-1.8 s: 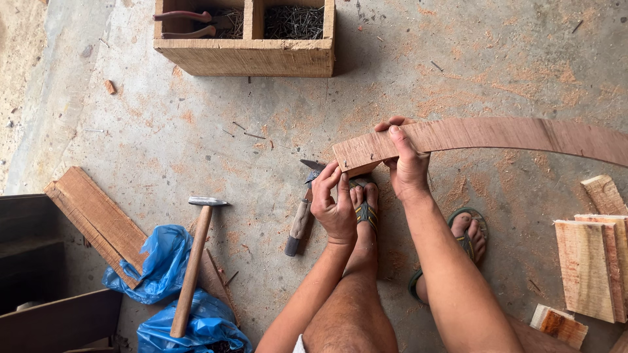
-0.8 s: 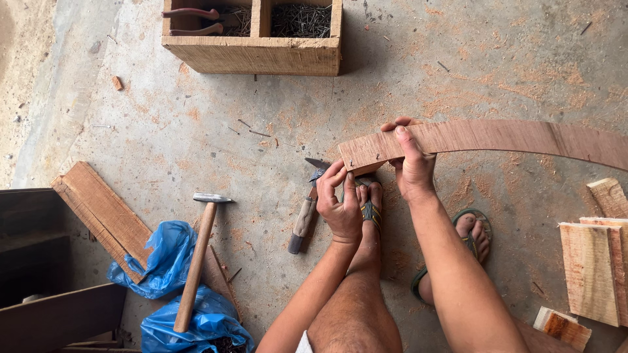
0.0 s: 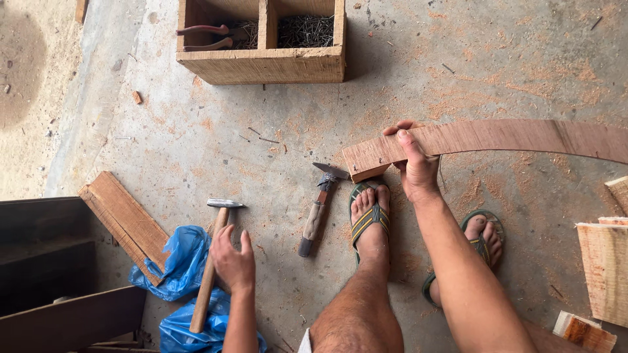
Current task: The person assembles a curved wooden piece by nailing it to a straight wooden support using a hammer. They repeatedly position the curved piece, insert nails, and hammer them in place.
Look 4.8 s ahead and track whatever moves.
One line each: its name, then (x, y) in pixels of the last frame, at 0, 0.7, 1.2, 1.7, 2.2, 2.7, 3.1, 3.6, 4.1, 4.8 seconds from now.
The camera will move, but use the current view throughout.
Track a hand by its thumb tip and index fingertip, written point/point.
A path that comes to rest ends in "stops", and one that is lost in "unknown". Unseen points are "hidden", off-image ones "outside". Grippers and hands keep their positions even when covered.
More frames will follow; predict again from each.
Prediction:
curved plywood strip: (530, 135) (533, 133) (544, 133) (539, 140) (536, 138) (536, 139) (539, 142) (535, 145) (535, 142) (537, 132)
hammer with plain wooden handle: (211, 263) (234, 240) (307, 220) (312, 200) (291, 224) stops
hammer with taped handle: (317, 210) (317, 210) (317, 210) (317, 210) (317, 210) (327, 215) (309, 209) (307, 213) (303, 210) (313, 215)
left hand: (247, 231)/(233, 225) (239, 257)/(226, 249) (293, 256)/(292, 234) (283, 240)/(273, 215) (309, 252)/(285, 234) (333, 247)/(317, 239) (308, 244)/(297, 229) (301, 247)/(284, 210) (296, 246)/(277, 208) (299, 253)/(287, 217)
right hand: (401, 135)/(402, 125) (398, 137)/(399, 127) (402, 141)/(401, 130) (401, 140)/(399, 131) (401, 141)/(399, 131) (400, 141)/(399, 132) (403, 142)/(402, 132) (400, 147)/(397, 139) stops

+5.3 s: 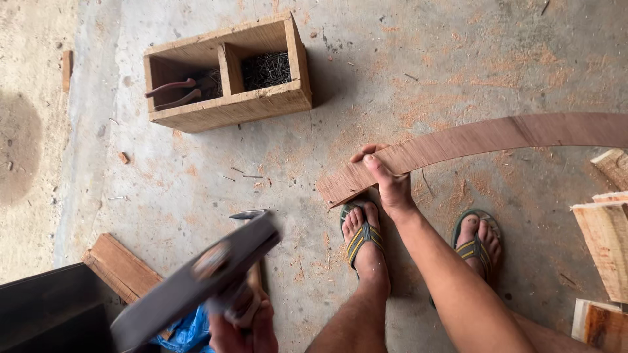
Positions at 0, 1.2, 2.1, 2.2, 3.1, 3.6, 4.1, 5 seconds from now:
curved plywood strip: (496, 134) (488, 145) (486, 131) (486, 135) (476, 136) (494, 139) (475, 195) (407, 193)
reddish wooden support board: (351, 198) (355, 205) (348, 198) (356, 198) (350, 200) (347, 205) (333, 269) (257, 278)
hammer with taped handle: (231, 294) (300, 252) (245, 292) (301, 253) (303, 240) (287, 256) (290, 272) (290, 272)
left hand: (289, 291)/(267, 262) (301, 285)/(280, 256) (299, 285)/(279, 258) (305, 275)/(283, 250) (298, 278)/(280, 252) (287, 270)/(271, 251) (337, 277)/(310, 261) (222, 291)/(214, 288)
right hand: (369, 168)/(368, 158) (366, 164)/(362, 156) (364, 169)/(360, 162) (363, 162)/(359, 156) (359, 178)/(356, 173) (364, 155)/(361, 142) (380, 185)/(367, 169) (296, 224)/(301, 218)

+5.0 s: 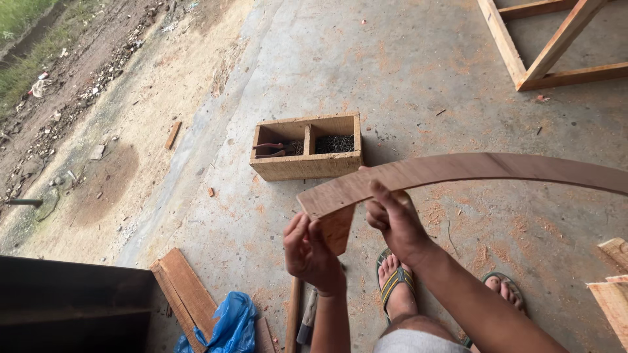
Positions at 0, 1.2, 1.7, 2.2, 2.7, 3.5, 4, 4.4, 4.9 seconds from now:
curved plywood strip: (476, 166) (476, 171) (465, 155) (470, 154) (470, 148) (497, 128) (492, 113) (498, 108) (500, 107)
reddish wooden support board: (337, 227) (271, 220) (309, 184) (313, 182) (310, 167) hidden hidden hidden hidden
pale rough-cut wooden board: (612, 314) (612, 314) (612, 314) (612, 314) (612, 314) (612, 314) (597, 268) (600, 250) (587, 230)
left hand: (315, 223)/(308, 220) (242, 212)/(236, 209) (252, 190)/(247, 187) (278, 189)/(266, 175) (355, 162)/(350, 146) (544, 153)/(553, 144) (538, 146)/(557, 131) (547, 147)/(567, 129) (538, 144)/(560, 125)
right hand: (377, 190)/(372, 197) (517, 184)/(501, 189) (520, 169)/(506, 174) (529, 175)/(521, 179) (498, 163)/(488, 168) (518, 212)/(515, 200) (560, 254)/(585, 251) (575, 240)/(590, 236) (577, 241)/(588, 237)

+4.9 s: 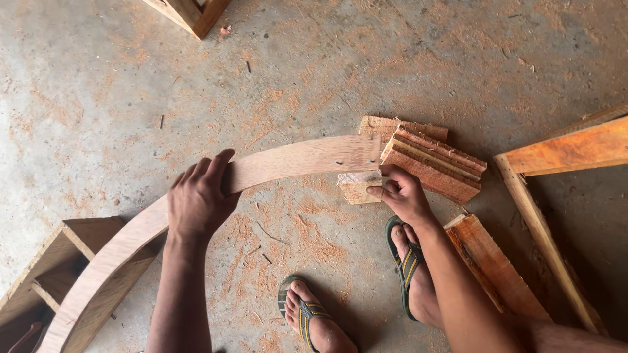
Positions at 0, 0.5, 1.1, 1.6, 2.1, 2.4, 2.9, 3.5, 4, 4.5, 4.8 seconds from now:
curved plywood strip: (152, 221) (170, 226) (187, 221) (195, 221) (186, 212) (163, 216) (154, 220) (162, 216) (169, 215) (162, 212) (169, 213)
pale rough-cut wooden board: (361, 186) (360, 191) (364, 184) (360, 190) (356, 190) (361, 199) (359, 203) (371, 194) (338, 205) (332, 198) (372, 189)
left hand: (239, 183)/(232, 152) (250, 191)/(248, 167) (262, 193)/(256, 162) (285, 201)/(263, 159) (330, 188)/(324, 153) (322, 187)/(317, 151) (320, 182)/(312, 142) (307, 203)/(285, 140) (298, 195)/(290, 163) (307, 180)/(299, 147) (312, 192)/(298, 143)
right hand: (369, 192)/(373, 176) (374, 196)/(373, 174) (373, 189)/(383, 157) (372, 188)/(381, 156) (370, 189)/(383, 155) (382, 195)/(381, 175) (357, 212)/(362, 194) (417, 192)/(401, 192) (369, 201)/(351, 201) (349, 203)/(335, 210) (388, 186)/(390, 183)

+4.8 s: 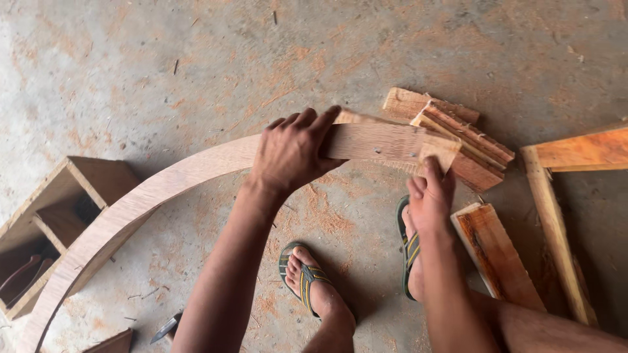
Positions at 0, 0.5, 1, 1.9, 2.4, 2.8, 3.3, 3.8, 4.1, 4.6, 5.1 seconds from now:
curved plywood strip: (191, 170) (234, 173) (253, 169) (248, 167) (246, 163) (249, 163) (248, 162) (238, 165) (222, 172) (228, 169) (245, 165)
reddish wooden support board: (113, 344) hidden hidden hidden hidden (196, 300) (189, 299) (129, 329) stops
pale rough-cut wooden board: (407, 163) (383, 176) (388, 172) (384, 171) (385, 170) (386, 170) (392, 168) (389, 170) (382, 171) (384, 173) (387, 172)
left hand: (347, 162)/(339, 104) (380, 169)/(376, 117) (377, 170)/(371, 122) (373, 170)/(367, 124) (372, 170)/(367, 124) (373, 171)/(368, 124) (373, 169)/(368, 123) (375, 170)/(372, 123) (373, 172)/(360, 137) (385, 176)/(375, 163) (387, 174)/(379, 163)
right hand: (427, 162)/(428, 159) (396, 182)/(397, 166) (391, 182)/(396, 165) (393, 173)/(397, 157) (392, 173)/(395, 159) (394, 175)/(398, 159) (427, 158)/(404, 145) (393, 140)/(391, 149) (394, 143)/(390, 150) (394, 143)/(391, 152) (396, 142)/(384, 142)

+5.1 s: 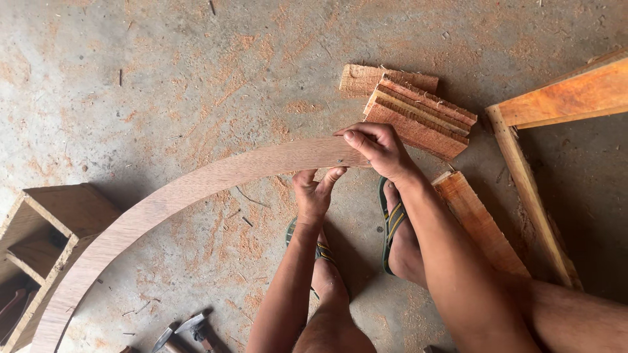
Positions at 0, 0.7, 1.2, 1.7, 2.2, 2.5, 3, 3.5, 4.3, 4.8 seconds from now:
curved plywood strip: (191, 186) (185, 187) (183, 190) (180, 191) (183, 196) (187, 204) (184, 191) (169, 217) (168, 218) (172, 214)
hammer with taped handle: (204, 339) (204, 339) (204, 339) (204, 339) (204, 339) (204, 339) outside outside (245, 350) (277, 297)
pale rough-cut wooden board: (345, 168) (344, 166) (340, 169) (337, 170) (336, 173) (345, 178) (363, 159) (337, 178) (343, 175) (345, 175)
left hand: (345, 170)/(337, 159) (342, 170)/(333, 158) (337, 172)/(332, 163) (330, 180)/(321, 165) (253, 313)/(226, 324) (270, 313)/(265, 315) (244, 337)/(224, 346) (251, 309)/(232, 313) (294, 277)/(273, 246) (298, 260)/(273, 230)
right hand: (347, 136)/(338, 137) (349, 134)/(338, 136) (347, 137)/(337, 140) (346, 138)/(337, 139) (344, 141)/(335, 143) (346, 145)/(337, 145) (378, 130)/(367, 127) (345, 147)/(336, 147) (341, 144)/(332, 144) (340, 144)/(330, 144)

